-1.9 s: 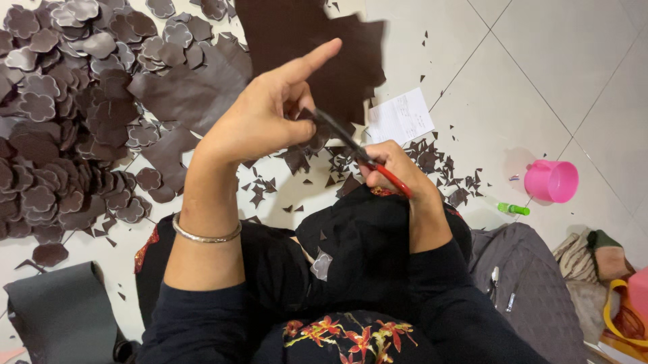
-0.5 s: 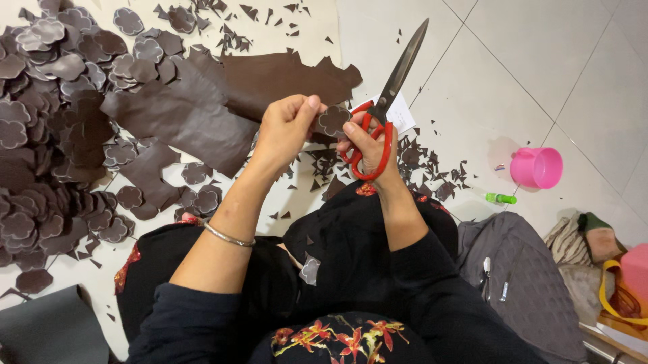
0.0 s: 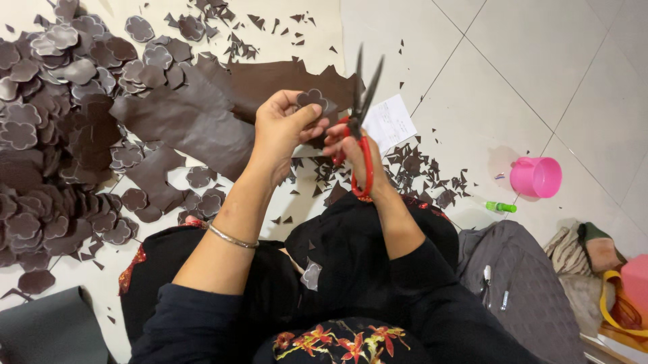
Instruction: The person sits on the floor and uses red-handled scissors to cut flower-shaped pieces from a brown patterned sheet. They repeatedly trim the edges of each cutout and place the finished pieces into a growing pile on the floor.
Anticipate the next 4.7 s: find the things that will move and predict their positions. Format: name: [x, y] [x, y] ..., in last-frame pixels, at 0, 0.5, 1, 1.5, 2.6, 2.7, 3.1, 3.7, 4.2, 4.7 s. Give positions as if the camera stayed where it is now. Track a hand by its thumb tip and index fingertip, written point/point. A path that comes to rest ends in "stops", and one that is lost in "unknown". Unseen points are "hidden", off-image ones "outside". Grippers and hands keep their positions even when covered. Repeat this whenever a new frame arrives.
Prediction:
red-handled scissors: [355, 125] [332, 138] [335, 137] [336, 136] [341, 134] stops
right hand: [349, 139]/[333, 131] [325, 157]/[314, 148] [341, 157]/[322, 154] [349, 157]/[328, 161] [352, 151]/[334, 159] [353, 153]/[328, 156] [347, 154]/[326, 158] [360, 156]/[337, 165] [353, 153]/[347, 165] [347, 158]/[332, 154]

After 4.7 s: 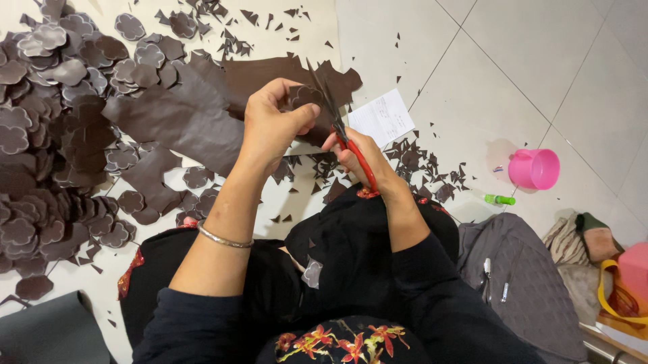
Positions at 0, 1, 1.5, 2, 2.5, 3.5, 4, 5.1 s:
brown flower-shaped cutout: [306, 99] [308, 98] [315, 107] [317, 105] [304, 102] [308, 105] [310, 103] [305, 100]
left hand: [315, 106]/[312, 95] [314, 108]/[314, 103] [315, 105]/[314, 113] [318, 105]/[317, 113] [311, 107]/[315, 94] [318, 106]/[313, 93] [319, 108]/[314, 93] [313, 102]/[304, 84]
right hand: [345, 155]/[330, 151] [355, 150]/[348, 159] [356, 153]/[329, 153] [359, 152]/[338, 161] [350, 152]/[330, 150] [351, 158]/[325, 153] [361, 160]/[333, 159] [362, 160]/[344, 163]

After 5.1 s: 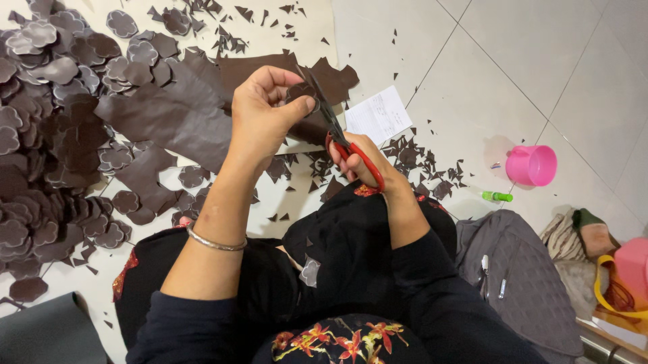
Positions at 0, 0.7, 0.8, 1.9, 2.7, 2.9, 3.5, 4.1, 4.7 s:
red-handled scissors: [337, 133] [337, 131] [337, 131] [340, 128] [337, 129] [339, 129] [374, 103] [375, 120] [362, 228]
brown flower-shaped cutout: [302, 97] [306, 94] [306, 94] [304, 92] [305, 93] [308, 95] [267, 60] [227, 71] [318, 265]
left hand: [310, 100]/[300, 81] [313, 96]/[301, 81] [313, 96]/[301, 81] [313, 99]/[306, 81] [314, 99]/[306, 83] [315, 100]/[308, 86] [267, 68]/[258, 59] [216, 67]/[211, 61] [310, 260]/[315, 242]
right hand: [360, 158]/[341, 161] [356, 154]/[338, 161] [359, 154]/[342, 162] [346, 151]/[328, 149] [354, 154]/[338, 160] [353, 148]/[340, 160] [398, 93]/[355, 122] [382, 94]/[357, 127] [342, 259]/[337, 249]

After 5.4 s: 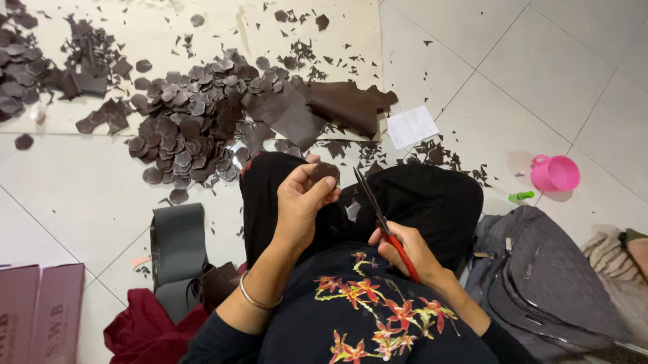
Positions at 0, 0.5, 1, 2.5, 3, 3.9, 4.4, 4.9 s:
red-handled scissors: [383, 224] [377, 233] [378, 236] [396, 239] [403, 242] [405, 248] [406, 249] [406, 254]
brown flower-shaped cutout: [325, 175] [329, 178] [330, 184] [334, 178] [342, 180] [348, 184] stops
left hand: [330, 180]/[324, 163] [334, 183]/[332, 174] [334, 186]/[333, 177] [329, 183]/[316, 177] [338, 200]/[338, 183] [341, 205]/[344, 184] stops
right hand: [379, 249]/[376, 243] [375, 260]/[377, 253] [379, 258]/[384, 259] [387, 263]/[394, 252] [401, 274]/[403, 262] [406, 282]/[405, 265] [407, 283]/[406, 267] [407, 283]/[405, 272]

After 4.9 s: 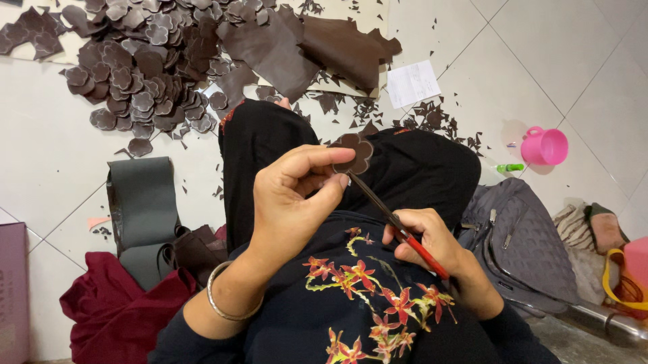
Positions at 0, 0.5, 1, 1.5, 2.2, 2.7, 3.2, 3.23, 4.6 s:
red-handled scissors: [397, 224] [388, 223] [385, 223] [386, 222] [409, 161] [380, 118] [387, 147] [391, 149] [374, 177]
brown flower-shaped cutout: [352, 154] [347, 150] [345, 148] [344, 144] [338, 129] [334, 128] [194, 116] [177, 112] hidden
left hand: [343, 178]/[348, 153] [341, 177]/[343, 150] [344, 175]/[342, 149] [340, 168]/[340, 142] [338, 153]/[334, 126] [323, 144]/[318, 122] [189, 111]/[175, 103] [177, 106]/[160, 98] [256, 103]/[260, 48]
right hand: [398, 257]/[392, 241] [393, 256]/[387, 244] [389, 254]/[381, 244] [387, 252]/[392, 249] [370, 192]/[383, 182] [340, 145]/[358, 145] [364, 163]/[373, 166] [367, 166]/[375, 168] [357, 195]/[363, 196]

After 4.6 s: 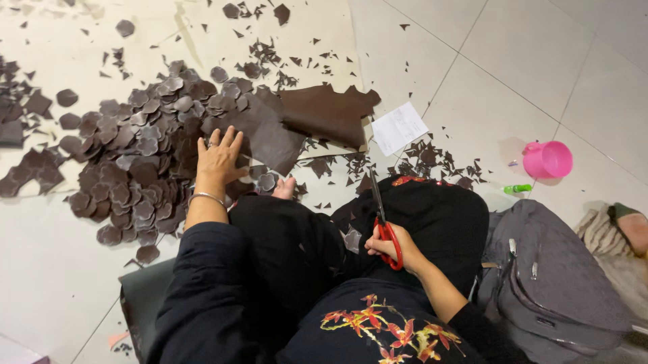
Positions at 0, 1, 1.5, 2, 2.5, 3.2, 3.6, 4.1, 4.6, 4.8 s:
red-handled scissors: [382, 219] [386, 221] [388, 223] [390, 224] [391, 224] [390, 222] [386, 207] [401, 122] [383, 127] [375, 130]
small brown leather scrap: hidden hidden hidden hidden hidden hidden [298, 113] [368, 123] [342, 128] [340, 130]
left hand: [252, 172]/[246, 122] [258, 103]/[255, 102] [250, 165]/[251, 121] [254, 155]/[257, 133] [264, 159]/[261, 121] [258, 161]/[257, 147] [293, 114]/[294, 101] [362, 146]/[362, 135] [350, 129]/[346, 128] [347, 130]/[338, 129]
right hand: [368, 241]/[375, 240] [373, 244]/[379, 243] [374, 244]/[381, 245] [377, 245]/[383, 246] [378, 245]/[383, 244] [377, 244]/[383, 244] [373, 229]/[376, 233] [375, 133]/[379, 125] [362, 140]/[364, 136] [356, 147]/[356, 138]

